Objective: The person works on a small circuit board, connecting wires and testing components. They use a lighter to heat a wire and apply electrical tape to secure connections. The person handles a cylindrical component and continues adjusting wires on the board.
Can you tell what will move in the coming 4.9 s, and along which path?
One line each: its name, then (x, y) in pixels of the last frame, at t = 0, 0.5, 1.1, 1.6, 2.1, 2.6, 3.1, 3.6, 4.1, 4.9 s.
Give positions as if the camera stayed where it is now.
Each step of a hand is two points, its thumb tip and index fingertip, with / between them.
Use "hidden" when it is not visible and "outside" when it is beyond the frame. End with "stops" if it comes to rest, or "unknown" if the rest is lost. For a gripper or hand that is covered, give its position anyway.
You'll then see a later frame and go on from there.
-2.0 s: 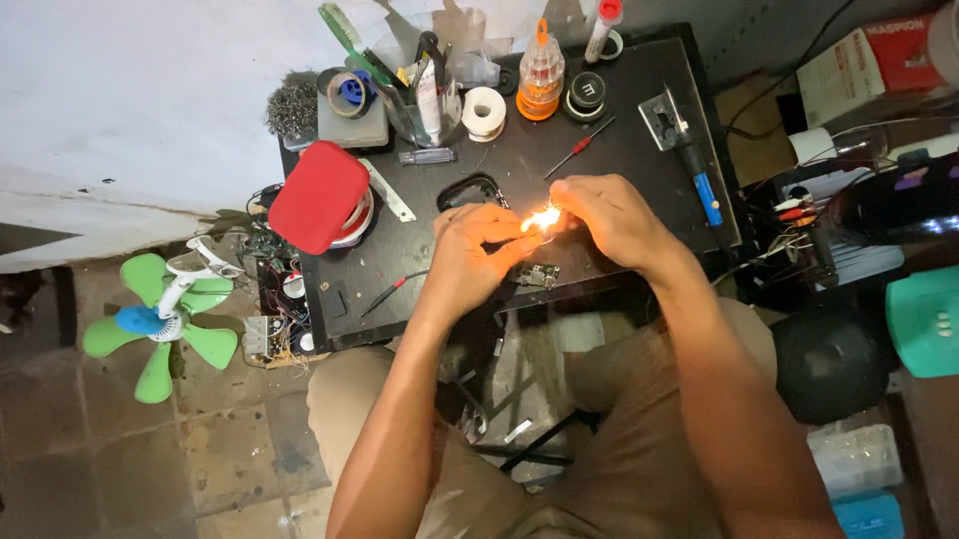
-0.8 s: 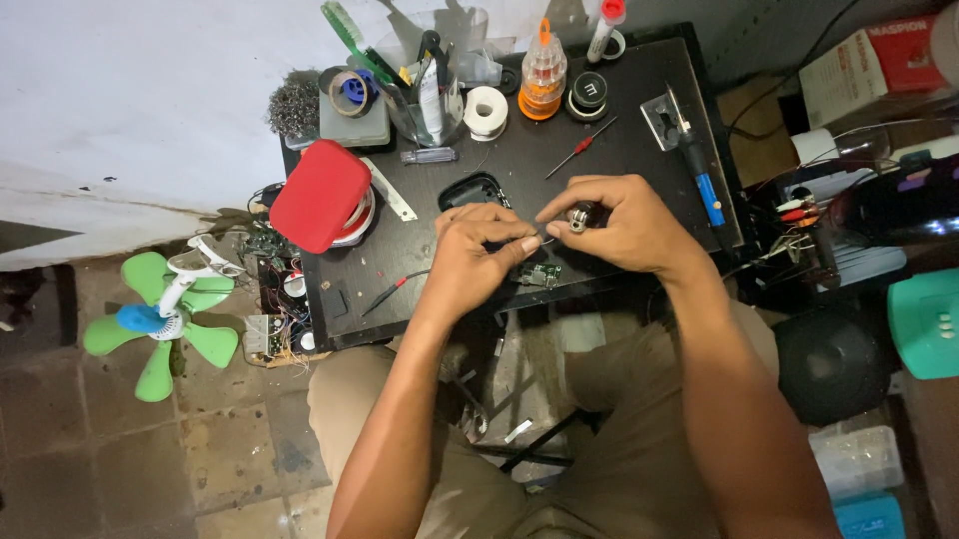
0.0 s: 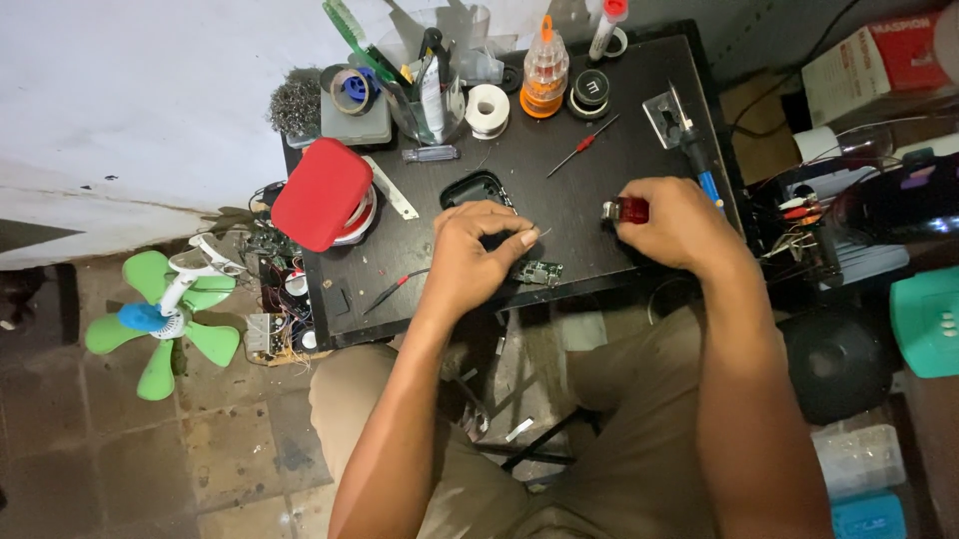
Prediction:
orange and clear screwdriver bit case: (544, 73) (544, 73) (544, 73) (544, 73) (544, 73) (550, 82) (549, 72) (544, 86) (532, 108) (532, 83)
thin wire lead: (541, 234) (538, 211) (534, 211) (533, 211) (533, 212) (533, 214) (534, 215) (536, 215) (536, 214) (523, 204)
left hand: (535, 237)/(534, 235) (536, 220)/(533, 210) (529, 220)/(528, 211) (529, 219)/(525, 210) (527, 220)/(525, 208) (527, 221)/(527, 211) (529, 221)/(527, 214) (530, 219)/(527, 210) (531, 221)/(527, 213) (518, 211)/(516, 201)
right hand: (624, 224)/(623, 213) (576, 221)/(574, 202) (571, 100)/(611, 72) (588, 91)/(623, 79) (597, 102)/(625, 81) (578, 119)/(611, 85) (526, 105)/(559, 76) (527, 117)/(555, 85) (516, 138)/(539, 114) (575, 164)/(592, 131)

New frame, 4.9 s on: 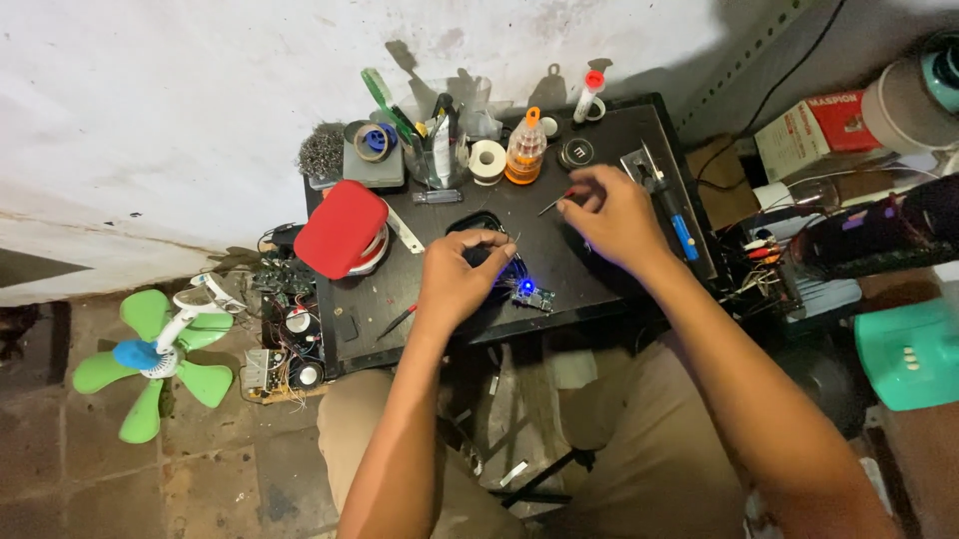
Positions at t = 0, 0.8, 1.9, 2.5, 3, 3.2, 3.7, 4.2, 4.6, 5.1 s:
small round speaker driver: (577, 151) (575, 152) (572, 176) (532, 194) (524, 186) (515, 188) (489, 194) (467, 192) (437, 198) (448, 205)
thin wire lead: (515, 241) (514, 244) (515, 243) (518, 246) (505, 235) (505, 235) (497, 237) (490, 238) (485, 239) (494, 236)
left hand: (511, 247)/(509, 239) (511, 251)/(510, 241) (513, 250)/(512, 240) (511, 243)/(513, 235) (481, 216)/(490, 226) (469, 205)/(476, 206) (467, 197)/(478, 173) (457, 200)/(458, 169) (428, 203)/(422, 170) (437, 208)/(440, 183)
right hand: (560, 210)/(573, 182) (570, 163)/(590, 135) (571, 203)/(579, 153) (523, 223)/(542, 170) (513, 215)/(534, 162) (504, 217)/(524, 161) (477, 224)/(498, 166) (467, 227)/(483, 165) (490, 246)/(497, 234) (496, 241)/(496, 232)

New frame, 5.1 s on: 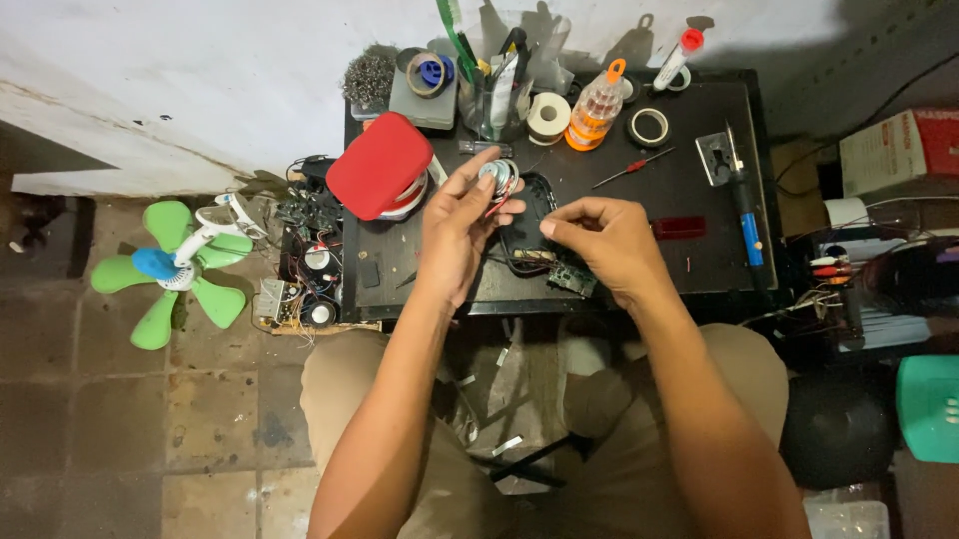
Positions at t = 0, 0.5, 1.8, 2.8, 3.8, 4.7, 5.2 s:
small round speaker driver: (499, 177) (512, 188) (512, 190) (517, 194) (525, 194) stops
left hand: (487, 179)/(493, 150) (505, 192)/(503, 166) (510, 217)/(509, 163) (515, 219)/(515, 169) (524, 200)/(519, 170) (529, 203)/(524, 171) (539, 214)/(528, 174)

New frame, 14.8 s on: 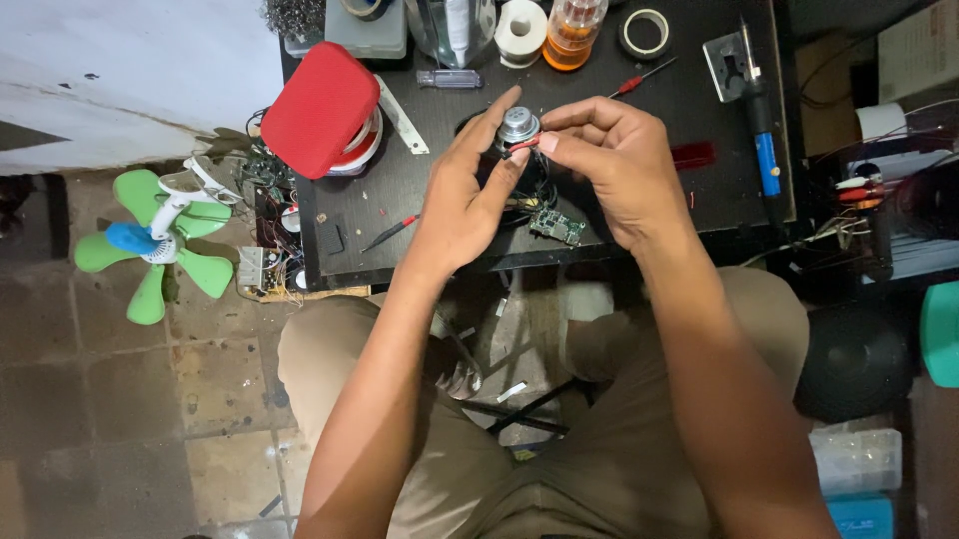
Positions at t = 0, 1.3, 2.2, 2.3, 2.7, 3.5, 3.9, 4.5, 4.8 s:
right hand: (540, 141)/(541, 124) (541, 148)/(554, 119) (534, 156)/(563, 125) (532, 154)/(562, 126) (533, 152)/(561, 128) (531, 157)/(542, 134) (539, 151)/(543, 132) (537, 147)/(536, 127) (538, 144)/(532, 126)

